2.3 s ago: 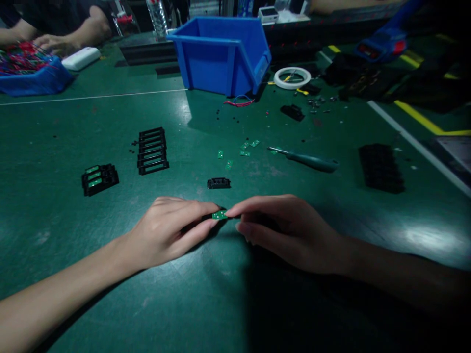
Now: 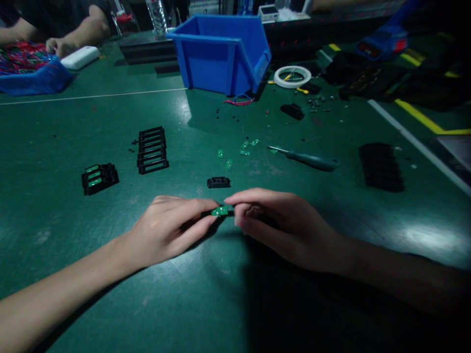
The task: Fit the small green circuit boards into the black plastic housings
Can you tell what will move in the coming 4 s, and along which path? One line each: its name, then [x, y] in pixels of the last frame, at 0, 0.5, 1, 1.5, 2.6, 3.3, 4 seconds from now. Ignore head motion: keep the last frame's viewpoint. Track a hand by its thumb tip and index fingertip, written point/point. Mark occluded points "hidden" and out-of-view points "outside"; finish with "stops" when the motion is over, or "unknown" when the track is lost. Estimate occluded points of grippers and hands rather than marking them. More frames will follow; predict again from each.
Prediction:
small green circuit board: [220, 211] [224, 220] [225, 223] [225, 224] [225, 221] [225, 224] [225, 226]
left hand: [214, 221]/[220, 209] [214, 229]/[226, 216] [216, 233]/[228, 222] [216, 233]/[224, 223] [214, 232]/[222, 220] [216, 233]/[225, 223] [214, 237]/[220, 230]
right hand: [240, 225]/[225, 205] [238, 230]/[225, 212] [236, 230]/[230, 224] [236, 232]/[232, 225] [237, 230]/[231, 224] [236, 230]/[232, 227] [238, 230]/[236, 233]

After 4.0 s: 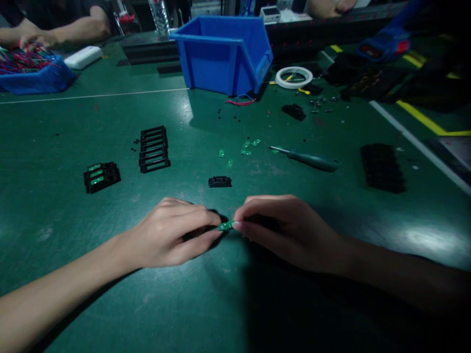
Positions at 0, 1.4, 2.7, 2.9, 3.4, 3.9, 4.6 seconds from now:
left hand: [215, 237]/[221, 229] [215, 234]/[226, 226] [216, 232]/[226, 222] stops

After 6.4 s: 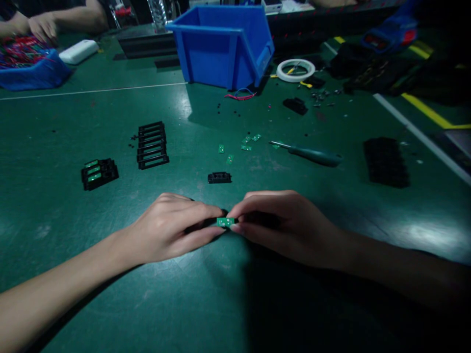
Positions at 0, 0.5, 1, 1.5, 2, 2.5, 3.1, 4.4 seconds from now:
small green circuit board: [225, 222] [225, 221] [224, 219] [224, 218] [223, 218] [222, 218] [224, 221] [230, 209]
left hand: [218, 234]/[226, 219] [218, 232]/[227, 220] [216, 228]/[225, 217] [214, 229]/[224, 217] [214, 228]/[223, 216] [216, 228]/[226, 216] [217, 232]/[226, 222] [205, 193]/[205, 177]
right hand: [235, 229]/[231, 227] [237, 230]/[228, 221] [242, 225]/[235, 223] [240, 226]/[236, 227] [238, 228]/[256, 242] [238, 230]/[225, 207] [236, 236]/[227, 223] [238, 218]/[234, 213]

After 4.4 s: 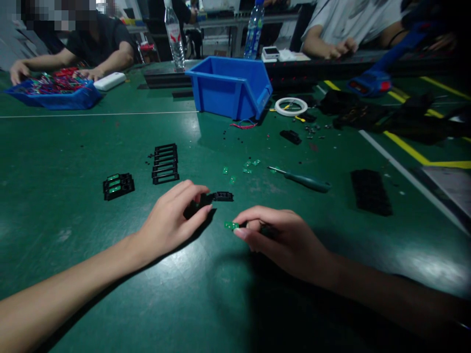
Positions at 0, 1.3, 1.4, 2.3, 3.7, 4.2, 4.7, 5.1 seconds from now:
small green circuit board: [231, 226] [227, 237] stops
black plastic housing: [222, 196] [224, 201] [224, 204] [225, 209] stops
left hand: [210, 210]/[211, 196] [215, 225]/[225, 213] [216, 226]/[226, 215] [215, 226]/[226, 219] stops
right hand: [238, 234]/[234, 229] [234, 245]/[229, 238] stops

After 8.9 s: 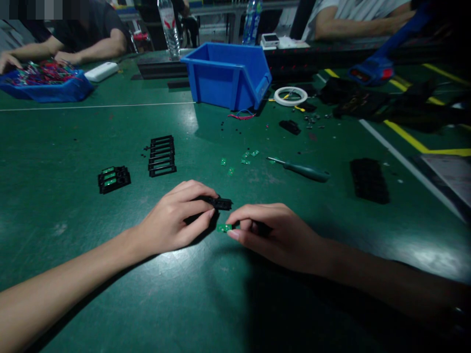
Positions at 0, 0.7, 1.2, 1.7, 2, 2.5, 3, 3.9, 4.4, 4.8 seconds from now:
black plastic housing: [221, 203] [222, 204] [222, 203] [221, 203] [222, 201] [222, 201] [221, 200] [223, 200] [214, 195] [212, 205]
left hand: [212, 215]/[219, 217] [214, 213]/[219, 215] [213, 213]/[219, 215] [213, 213]/[219, 215] [213, 213]/[219, 214] [213, 212]/[220, 211] [212, 213]/[221, 211] [212, 216]/[225, 212] [208, 211]/[220, 206] [213, 222]/[222, 220]

